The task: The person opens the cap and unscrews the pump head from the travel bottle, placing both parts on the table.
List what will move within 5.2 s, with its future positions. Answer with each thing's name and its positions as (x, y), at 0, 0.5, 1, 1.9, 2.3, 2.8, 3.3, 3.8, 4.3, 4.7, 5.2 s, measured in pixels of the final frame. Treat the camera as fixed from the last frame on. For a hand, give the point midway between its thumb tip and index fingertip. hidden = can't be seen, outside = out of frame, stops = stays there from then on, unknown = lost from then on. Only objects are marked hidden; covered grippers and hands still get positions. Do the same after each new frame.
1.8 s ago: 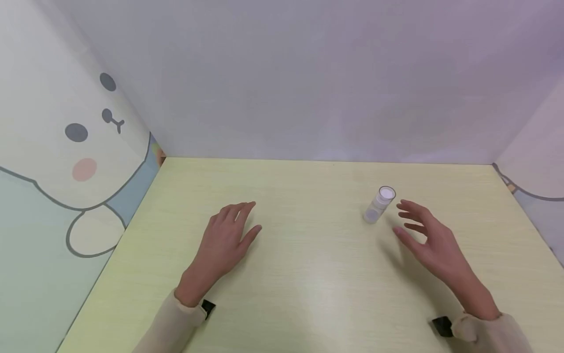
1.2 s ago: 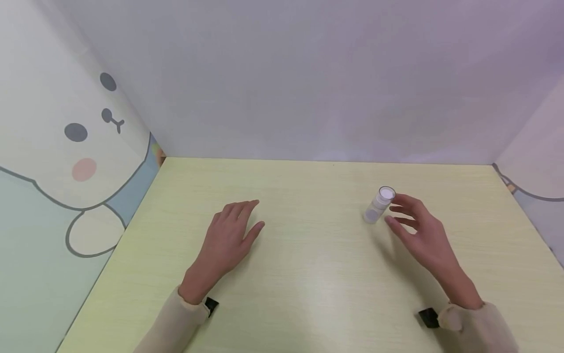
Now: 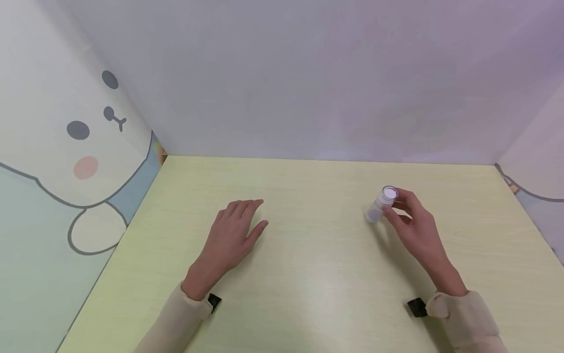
clear travel bottle body: (376, 211) (374, 213) (369, 211) (346, 220) (336, 223) (329, 226) (324, 228) (317, 229) (315, 231) stops
clear plastic cap: (389, 194) (393, 196) (395, 197) (380, 212) (370, 216) (363, 220) (357, 224) (348, 225) (346, 224) stops
white pump head: (387, 197) (390, 198) (392, 199) (376, 213) (365, 217) (358, 221) (354, 224) (345, 225) (342, 225) stops
left hand: (262, 215) (264, 215) (265, 215) (277, 219) (283, 222) (297, 225) (307, 229) (317, 234) stops
right hand: (389, 202) (392, 201) (394, 203) (378, 216) (369, 221) (364, 224) (358, 227) (350, 230) (346, 228) (342, 223) (340, 225)

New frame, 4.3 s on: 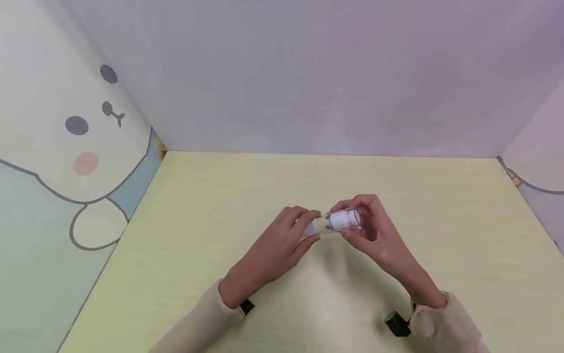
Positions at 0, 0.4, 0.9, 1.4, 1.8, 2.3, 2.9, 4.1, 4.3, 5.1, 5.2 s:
right hand: (347, 222) (344, 218) (341, 219) (338, 219) (341, 212) (348, 206) (348, 206) (343, 222) stops

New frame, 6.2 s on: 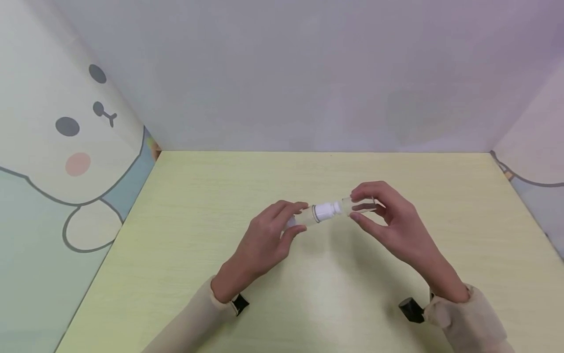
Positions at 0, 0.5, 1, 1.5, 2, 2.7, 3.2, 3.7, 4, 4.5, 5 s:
clear plastic cap: (359, 205) (354, 206) (353, 213) (353, 218) (352, 220) (350, 220) (356, 219) (356, 219) (356, 219) hidden hidden
right hand: (356, 212) (352, 211) (351, 217) (352, 222) (354, 224) (354, 224) (352, 214) (347, 211) (341, 212) stops

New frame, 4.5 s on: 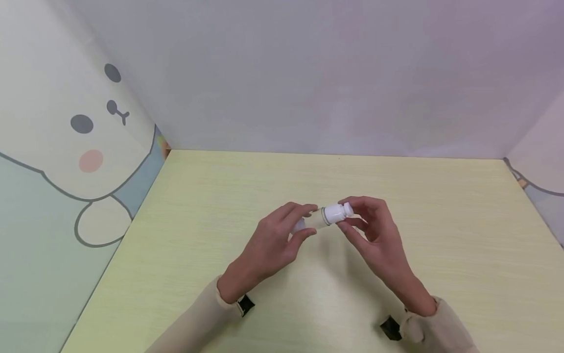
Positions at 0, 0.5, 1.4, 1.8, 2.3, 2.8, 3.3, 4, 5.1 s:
clear travel bottle body: (310, 221) (313, 227) (315, 235) (317, 240) stops
white pump head: (338, 212) (341, 215) (342, 225) stops
left hand: (316, 224) (323, 230) (327, 241) (330, 249) (330, 248) stops
right hand: (348, 217) (346, 216) (346, 228) (348, 235) (346, 231) stops

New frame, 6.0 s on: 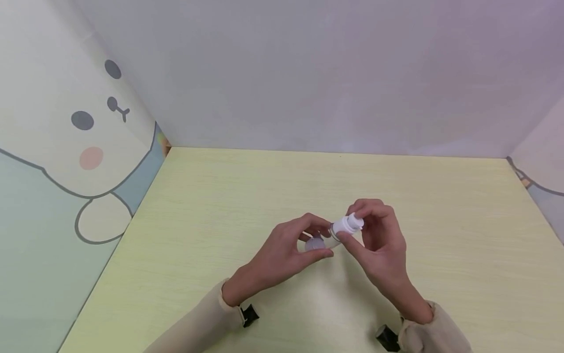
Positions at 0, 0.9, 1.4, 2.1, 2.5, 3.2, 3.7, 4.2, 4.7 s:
clear travel bottle body: (322, 239) (321, 239) (320, 239) (321, 239) (319, 238) (315, 235) stops
left hand: (334, 244) (334, 243) (333, 243) (333, 243) (332, 243) (329, 240) stops

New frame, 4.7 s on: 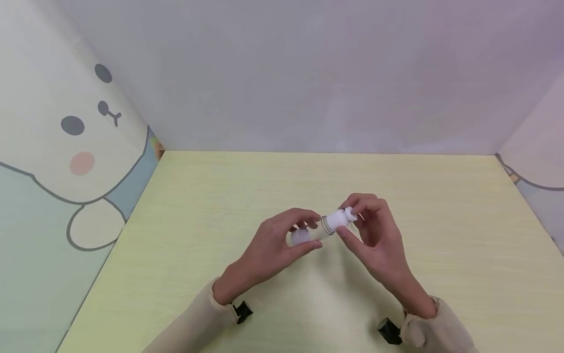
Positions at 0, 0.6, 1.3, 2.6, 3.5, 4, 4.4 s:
white pump head: (341, 219) (342, 217) (341, 219) (348, 216) (352, 210) (346, 212) (338, 216)
right hand: (347, 223) (350, 221) (348, 225) (351, 220) (355, 213) (346, 214) (336, 218)

